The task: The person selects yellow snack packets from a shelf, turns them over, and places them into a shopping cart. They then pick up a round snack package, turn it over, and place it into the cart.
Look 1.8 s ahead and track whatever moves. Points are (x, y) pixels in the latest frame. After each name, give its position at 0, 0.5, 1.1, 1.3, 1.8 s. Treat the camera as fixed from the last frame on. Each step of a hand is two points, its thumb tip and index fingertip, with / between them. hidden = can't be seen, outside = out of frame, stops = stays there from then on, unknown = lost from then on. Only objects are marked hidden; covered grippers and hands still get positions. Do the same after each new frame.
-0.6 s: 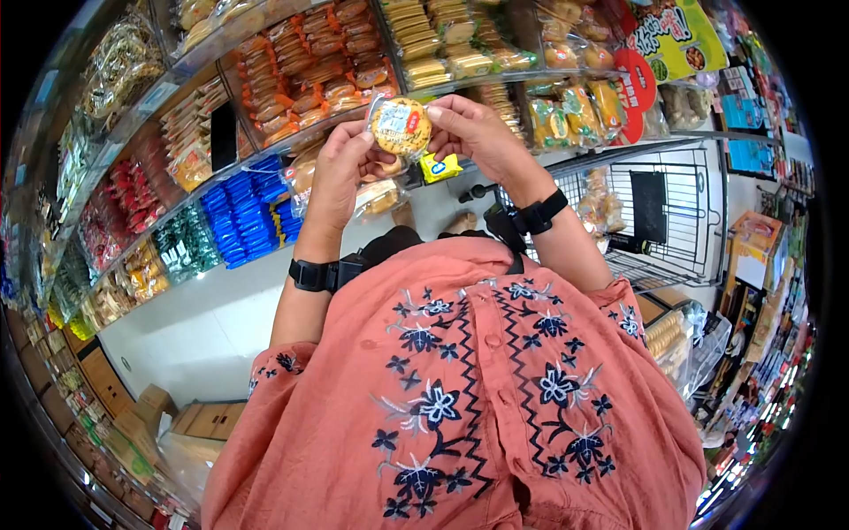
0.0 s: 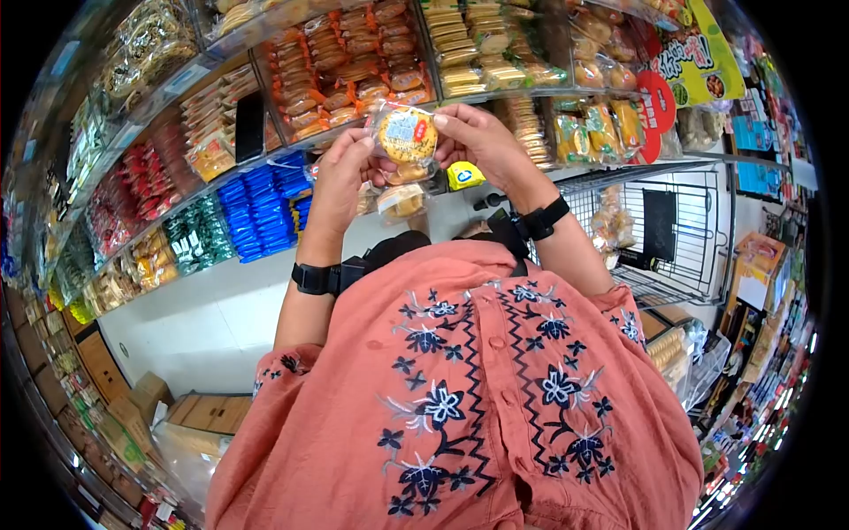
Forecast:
round yellow snack in clear wrapper: (405, 134) (395, 128) (419, 135) (421, 138) (420, 143)
left hand: (365, 139)/(378, 138) (360, 141)/(371, 134) (388, 141)/(390, 129) (394, 142)/(397, 133) (392, 147)/(396, 138)
right hand: (439, 118)/(433, 124) (436, 112)/(424, 122) (451, 121)/(432, 105) (452, 122)/(435, 110) (450, 128)/(434, 120)

